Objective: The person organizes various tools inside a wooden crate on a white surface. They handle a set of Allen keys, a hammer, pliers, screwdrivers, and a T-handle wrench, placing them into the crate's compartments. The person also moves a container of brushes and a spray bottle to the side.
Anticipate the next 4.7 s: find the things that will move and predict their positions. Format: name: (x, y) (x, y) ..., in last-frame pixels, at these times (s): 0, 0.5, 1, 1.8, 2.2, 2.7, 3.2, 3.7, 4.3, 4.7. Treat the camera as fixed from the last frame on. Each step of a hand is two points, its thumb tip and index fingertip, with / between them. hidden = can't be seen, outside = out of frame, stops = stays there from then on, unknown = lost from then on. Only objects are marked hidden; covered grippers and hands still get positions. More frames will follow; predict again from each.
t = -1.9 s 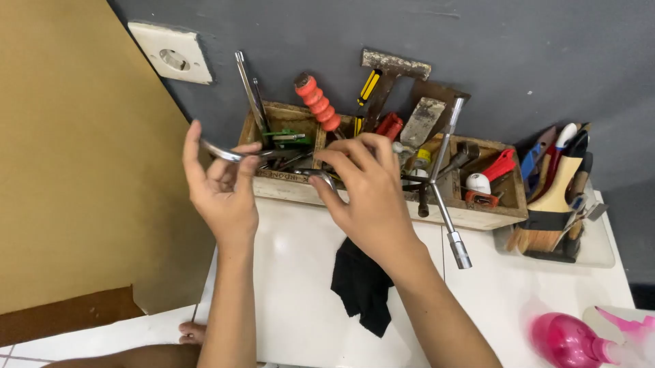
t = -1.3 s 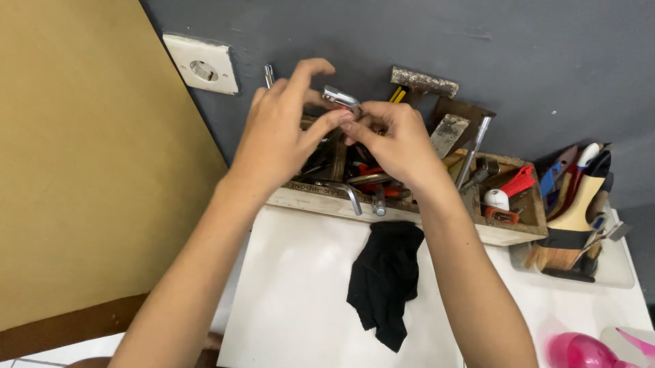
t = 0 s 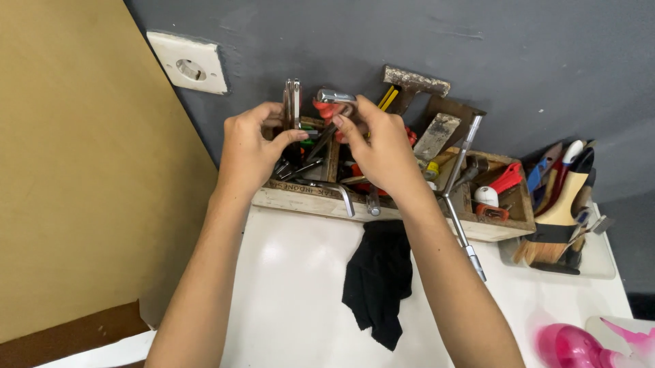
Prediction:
hex key set in orange holder: (293, 121) (281, 126) (265, 123) (256, 112) (237, 105) (220, 95) (239, 94) (274, 102) (300, 115) (304, 121)
L-shaped chrome socket wrench: (340, 116) (341, 124) (347, 127) (356, 133) (359, 133) (358, 157) (377, 162) (397, 167) stops
left hand: (309, 135)/(295, 115) (285, 128)/(281, 107) (274, 128)/(260, 106) (255, 108)/(255, 87) (222, 93)/(228, 74) (198, 81)/(204, 63) (206, 73)/(218, 51) (243, 78)/(262, 63) (269, 92)/(284, 65) (264, 99)/(273, 69)
right hand: (339, 118)/(338, 118) (348, 113)/(348, 122) (354, 113)/(357, 105) (357, 131)/(362, 115) (348, 146)/(349, 127) (340, 161)/(334, 159) (336, 179)/(331, 166) (362, 202)/(365, 189) (372, 185)/(372, 174) (378, 175)/(383, 136)

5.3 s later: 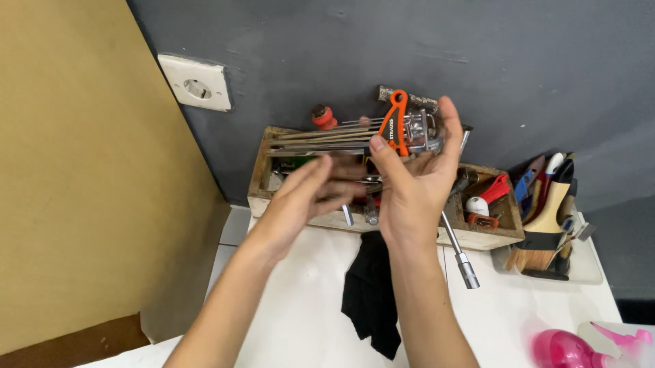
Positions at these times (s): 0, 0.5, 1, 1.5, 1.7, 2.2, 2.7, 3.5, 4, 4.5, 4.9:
hex key set in orange holder: (363, 137) (317, 138) (295, 120) (267, 130) (258, 129) (263, 128) (267, 115) (278, 125) stops
hex key set in green holder: (298, 154) (298, 154) (298, 154) (298, 154) (298, 154) (306, 150) (314, 146) (316, 154) (303, 154) (296, 150) (296, 158)
left hand: (327, 156)/(359, 161) (319, 154)/(307, 104) (301, 138)/(280, 93) (283, 140)/(266, 108) (277, 138)/(260, 110) (277, 138)/(261, 111) (282, 120)/(265, 94) (289, 133)/(275, 102) (294, 134)/(287, 114) (283, 130)/(279, 109) (287, 147)/(282, 119)
right hand: (374, 139)/(441, 100) (323, 143)/(359, 88) (297, 124)/(325, 57) (304, 150)/(307, 107) (295, 159)/(287, 127) (309, 152)/(297, 134) (327, 145)/(326, 127) (329, 155)/(327, 138) (322, 155)/(318, 138) (320, 145)/(307, 127) (320, 143)/(312, 129)

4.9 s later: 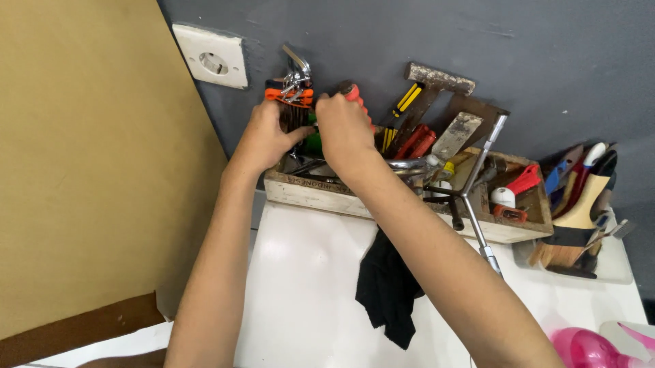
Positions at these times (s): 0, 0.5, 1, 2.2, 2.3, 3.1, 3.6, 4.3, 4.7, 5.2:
hex key set in orange holder: (292, 102) (289, 105) (290, 106) (287, 102) (285, 102) (274, 107) (289, 104) stops
L-shaped chrome socket wrench: (401, 165) (368, 164) (367, 140) (358, 112) (359, 112) (361, 109) (364, 100) stops
hex key set in green holder: (313, 141) (322, 135) (322, 135) (322, 135) (322, 135) (322, 135) (323, 141) (335, 134) stops
left hand: (304, 128)/(299, 99) (309, 121)/(297, 93) (313, 120)/(306, 110) (307, 128)/(290, 95) (307, 126)/(286, 91) (298, 126)/(285, 102) (294, 121)/(279, 84) (296, 121)/(300, 96) stops
right hand: (339, 125)/(330, 110) (391, 167)/(392, 159) (380, 143)/(375, 129) (360, 88)/(362, 86) (361, 87)/(362, 82) (366, 91)/(376, 66) (330, 138)/(320, 133) (315, 159)/(312, 166) (306, 152)/(307, 163) (305, 154)/(307, 160)

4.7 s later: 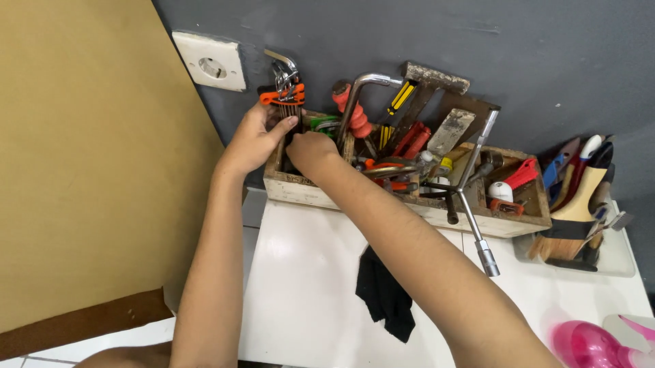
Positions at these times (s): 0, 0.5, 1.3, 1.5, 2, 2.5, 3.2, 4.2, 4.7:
hex key set in orange holder: (286, 102) (285, 102) (286, 92) (278, 89) (282, 104) (277, 112) (274, 100) (270, 103) (268, 100)
small silver hex key: hidden hidden hidden hidden (299, 130) (303, 169) (283, 173) stops
left hand: (294, 120)/(297, 95) (290, 120)/(294, 96) (292, 111)/(296, 84) (286, 104)/(289, 81) (287, 123)/(290, 102) (289, 133)/(287, 110) (285, 109)/(280, 86) (284, 111)/(275, 88) (284, 108)/(273, 86)
right hand: (306, 151)/(308, 161) (306, 153)/(308, 159) (304, 159)/(306, 167) (313, 153)/(311, 157) (298, 145)/(298, 148) (306, 172)/(296, 168) (321, 155)/(308, 157) (313, 157)/(308, 161) (311, 160)/(309, 162)

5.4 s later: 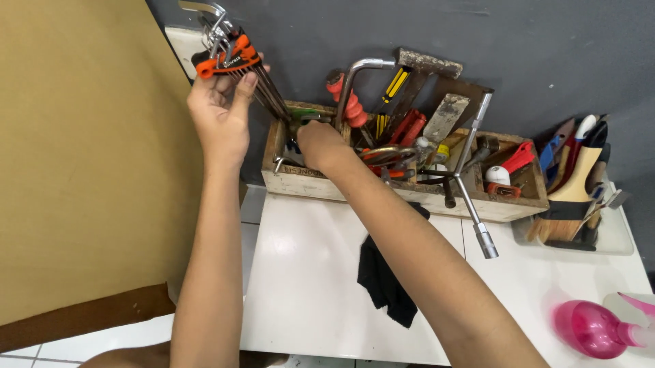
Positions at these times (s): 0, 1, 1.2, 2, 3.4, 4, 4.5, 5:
hex key set in orange holder: (237, 66) (237, 82) (239, 81) (225, 70) (227, 61) (233, 64) (227, 62) (233, 66)
small silver hex key: (279, 162) (279, 162) (279, 162) (279, 162) (279, 162) (279, 162) (290, 147) (291, 145)
left hand: (253, 74)/(242, 59) (253, 90)/(241, 74) (254, 88)/(238, 66) (240, 78)/(226, 59) (242, 69)/(232, 50) (248, 70)/(241, 54) (242, 69)/(236, 54) (246, 72)/(238, 54)
right hand: (321, 154)/(313, 157) (312, 154)/(304, 154) (309, 151)/(305, 151) (315, 146)/(320, 149) (323, 156)/(292, 152) (313, 157)/(301, 154) (307, 161)/(319, 161) (312, 154)/(319, 161)

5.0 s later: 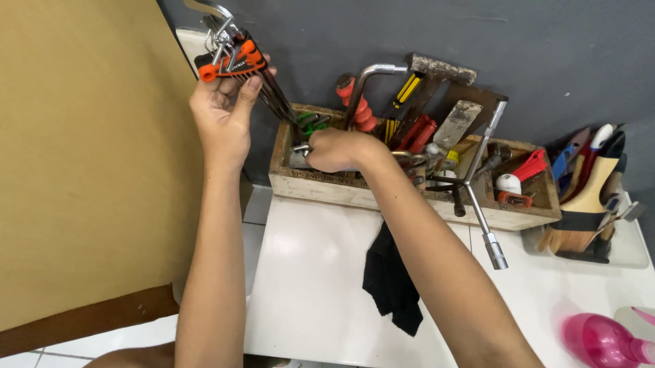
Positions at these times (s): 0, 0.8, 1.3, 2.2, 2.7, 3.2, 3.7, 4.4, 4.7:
hex key set in orange holder: (244, 70) (258, 75) (299, 134) (288, 170) stops
hex key set in green holder: (313, 124) (313, 124) (313, 124) (313, 124) (313, 124) (323, 134) (323, 138) (334, 150) (336, 148)
small silver hex key: (300, 149) (319, 159) (331, 162) (321, 171) stops
left hand: (257, 76)/(249, 58) (275, 89)/(271, 71) (307, 156)/(304, 138) (294, 185)/(307, 156) (258, 131)/(276, 120) (308, 132)/(309, 119) (304, 154)/(314, 131) (320, 154)/(329, 147) (326, 148)/(329, 147)
right hand: (321, 158)/(327, 165) (323, 164)/(322, 167) (327, 170)/(320, 168) (325, 189)/(321, 166) (401, 127)/(387, 121) (373, 273)/(369, 271) (365, 275)/(360, 274) stops

